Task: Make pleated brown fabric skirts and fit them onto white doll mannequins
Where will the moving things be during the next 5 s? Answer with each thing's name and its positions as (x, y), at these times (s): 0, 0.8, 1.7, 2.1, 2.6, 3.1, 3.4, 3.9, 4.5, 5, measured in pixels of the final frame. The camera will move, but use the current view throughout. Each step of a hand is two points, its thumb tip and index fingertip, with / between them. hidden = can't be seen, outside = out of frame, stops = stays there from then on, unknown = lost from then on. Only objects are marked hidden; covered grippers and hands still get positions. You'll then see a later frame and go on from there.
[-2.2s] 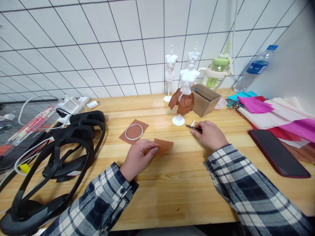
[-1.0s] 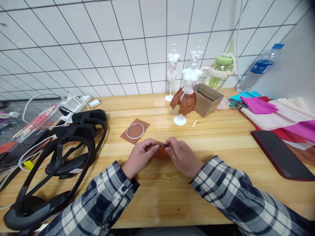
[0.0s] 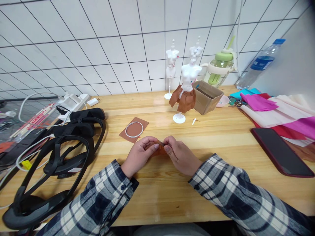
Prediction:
brown fabric piece: (160, 149) (157, 154) (157, 155) (157, 155) (157, 155) (156, 153) (147, 131) (170, 152) (177, 157) (175, 155)
black thread snips: (166, 145) (166, 145) (166, 146) (166, 146) (166, 145) (171, 140) (198, 130) (205, 132) stops
long white tape backing strip: hidden hidden hidden hidden hidden hidden hidden (161, 153) (166, 144) (166, 143)
left hand: (161, 145)/(159, 144) (160, 144)/(159, 143) (161, 146)/(159, 144) (161, 145)/(159, 144) (161, 146)/(159, 144) (158, 143)/(157, 141) (142, 136)/(143, 135) (157, 159)/(161, 165) (164, 152)/(165, 149) (163, 152)/(164, 153)
right hand: (164, 146)/(164, 148) (165, 146)/(165, 148) (164, 147)/(165, 148) (165, 147)/(165, 148) (165, 147)/(165, 148) (170, 139)/(170, 141) (192, 129)/(195, 128) (169, 146)/(167, 130) (169, 144)/(173, 147) (171, 140)/(172, 134)

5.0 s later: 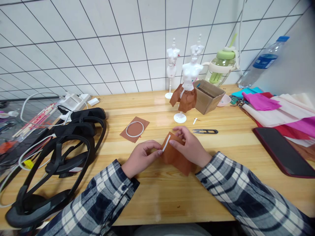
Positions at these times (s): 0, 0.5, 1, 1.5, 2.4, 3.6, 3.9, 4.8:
brown fabric piece: (176, 155) (170, 140) (166, 142) (164, 143) (167, 147) (168, 154) (167, 152) (167, 149)
left hand: (164, 152)/(164, 153) (165, 150)/(166, 151) (164, 150)/(165, 150) (165, 150)/(164, 150) (160, 147)/(160, 148) (161, 148)/(163, 149) (163, 148)/(165, 150) (164, 150)/(165, 149)
right hand: (172, 140)/(173, 134) (166, 149)/(165, 149) (168, 149)/(167, 150) (167, 149)/(166, 150) (164, 151)/(160, 148) (165, 151)/(161, 149) (166, 150)/(162, 149) (167, 148)/(165, 149)

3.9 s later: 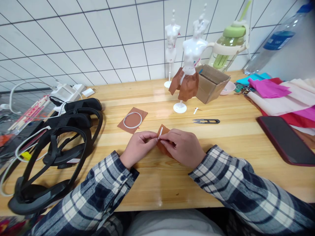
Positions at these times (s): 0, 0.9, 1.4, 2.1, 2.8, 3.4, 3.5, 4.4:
brown fabric piece: (165, 143) (165, 140) (165, 143) (168, 144) (170, 148) (171, 143) (170, 145) (167, 150)
long white tape backing strip: (160, 132) (161, 132) (161, 134) (165, 130) (163, 133) (165, 133) (168, 131) (203, 112)
right hand: (164, 141)/(160, 139) (165, 139)/(163, 140) (164, 140)/(163, 141) (163, 140)/(161, 140) (164, 142)/(164, 143) (173, 133)/(173, 134) (175, 130)/(175, 131) (203, 106)/(203, 109)

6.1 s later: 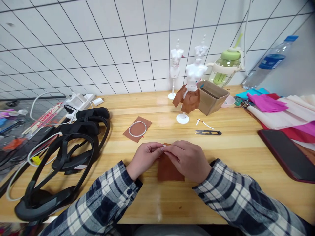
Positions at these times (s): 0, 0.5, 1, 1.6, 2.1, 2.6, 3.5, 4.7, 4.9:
brown fabric piece: (169, 167) (173, 172) (171, 169) (171, 170) (165, 170) (163, 169) (170, 168) (166, 153) (166, 154)
short white tape backing strip: (164, 146) (167, 148) (166, 148) hidden hidden hidden hidden (181, 132) (206, 107)
left hand: (168, 149)/(167, 152) (166, 153)/(172, 153) (166, 152)/(172, 150) (167, 152)/(172, 152) (166, 149)/(167, 154) (163, 150)/(164, 154) (167, 150)/(171, 151) (158, 140)/(158, 146) (158, 140)/(157, 147)
right hand: (168, 151)/(165, 152) (170, 150)/(170, 151) (169, 150)/(167, 150) (169, 149)/(168, 151) (168, 150)/(164, 150) (167, 152)/(161, 151) (168, 150)/(166, 150) (184, 131)/(186, 133) (208, 110)/(209, 111)

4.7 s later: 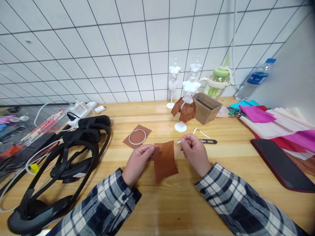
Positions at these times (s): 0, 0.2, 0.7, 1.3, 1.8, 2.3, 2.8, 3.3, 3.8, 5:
brown fabric piece: (165, 161) (165, 162) (166, 166) (162, 158) (166, 158) (165, 160) (165, 161) (165, 161) (164, 165) (167, 168)
short white tape backing strip: (180, 141) (202, 118) hidden hidden hidden hidden hidden hidden hidden hidden
left hand: (157, 148)/(157, 154) (158, 148)/(157, 155) (162, 151)/(160, 157) (152, 144)/(153, 148) (152, 143)/(156, 147) (158, 148)/(156, 148) (156, 148)/(157, 149) (152, 149)/(156, 148) (161, 153)/(158, 153) (162, 154)/(161, 158)
right hand: (182, 140)/(184, 142) (204, 120)/(205, 121) (217, 108)/(215, 107) (178, 138)/(171, 137) (170, 148)/(171, 148) (169, 150)/(170, 148) (171, 151)/(170, 150) (179, 151)/(171, 150) (169, 154)/(166, 148) (169, 154)/(167, 142)

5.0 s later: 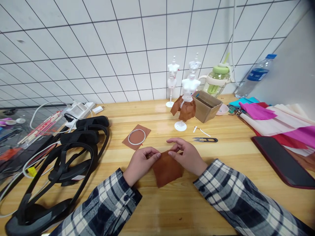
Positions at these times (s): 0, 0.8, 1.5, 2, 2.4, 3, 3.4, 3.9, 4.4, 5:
brown fabric piece: (167, 168) (171, 169) (165, 150) (166, 149) (163, 152) (158, 143) (163, 146) (162, 150) (161, 151) (163, 145)
left hand: (162, 154)/(161, 158) (162, 158)/(162, 159) (156, 149)/(158, 151) (161, 153)/(164, 156) (162, 157)/(164, 152) (151, 146)/(152, 145) (160, 151)/(161, 153) (161, 151)/(164, 152) (164, 155)/(165, 151) (156, 148)/(159, 149)
right hand: (169, 154)/(167, 142) (172, 152)/(169, 136) (176, 150)/(171, 153) (176, 151)/(170, 153) (174, 152)/(168, 155) (178, 151)/(176, 146) (163, 154)/(164, 152) (165, 153)/(165, 152) (167, 152)/(169, 155) (167, 149)/(170, 155)

